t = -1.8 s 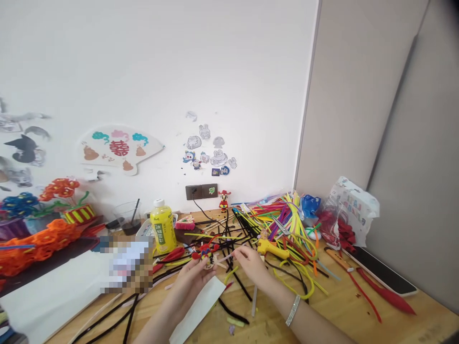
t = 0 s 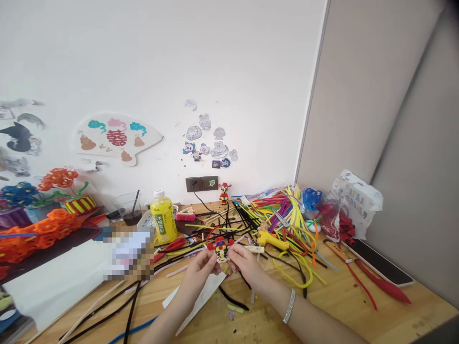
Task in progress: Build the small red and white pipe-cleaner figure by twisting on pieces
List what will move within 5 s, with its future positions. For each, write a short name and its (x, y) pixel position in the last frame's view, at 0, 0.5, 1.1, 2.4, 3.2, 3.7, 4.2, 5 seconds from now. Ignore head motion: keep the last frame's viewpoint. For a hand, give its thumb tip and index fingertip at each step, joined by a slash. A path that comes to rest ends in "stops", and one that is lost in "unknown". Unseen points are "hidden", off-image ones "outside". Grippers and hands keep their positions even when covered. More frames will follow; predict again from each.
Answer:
small red and white pipe-cleaner figure: (221, 250) (218, 255) (204, 244) (204, 241) (192, 237) (192, 237) (190, 237) (193, 239)
scissors with red and yellow handles: hidden hidden hidden (286, 224) (236, 240) (238, 239) stops
left hand: (220, 254)/(218, 262) (217, 253)/(216, 249) (204, 245)/(200, 244) (208, 245)/(202, 236) (201, 241)/(194, 230) (199, 241)/(191, 229) (199, 241)/(192, 228) (201, 242)/(197, 230)
right hand: (228, 250)/(232, 261) (229, 253)/(228, 255) (255, 241)/(256, 240) (293, 234)/(295, 228) (236, 253)/(238, 235) (239, 248)/(242, 232) (242, 247)/(243, 232) (245, 247)/(243, 236)

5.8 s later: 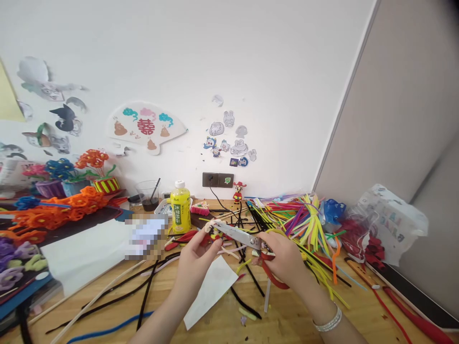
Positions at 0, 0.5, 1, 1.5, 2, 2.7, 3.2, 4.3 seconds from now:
left hand: (223, 238)/(217, 225) (222, 238)/(216, 226) (222, 237)/(216, 225) (223, 239)/(218, 226) (230, 245)/(228, 234) (231, 246)/(228, 237) (230, 244)/(225, 231) (230, 245)/(226, 232)

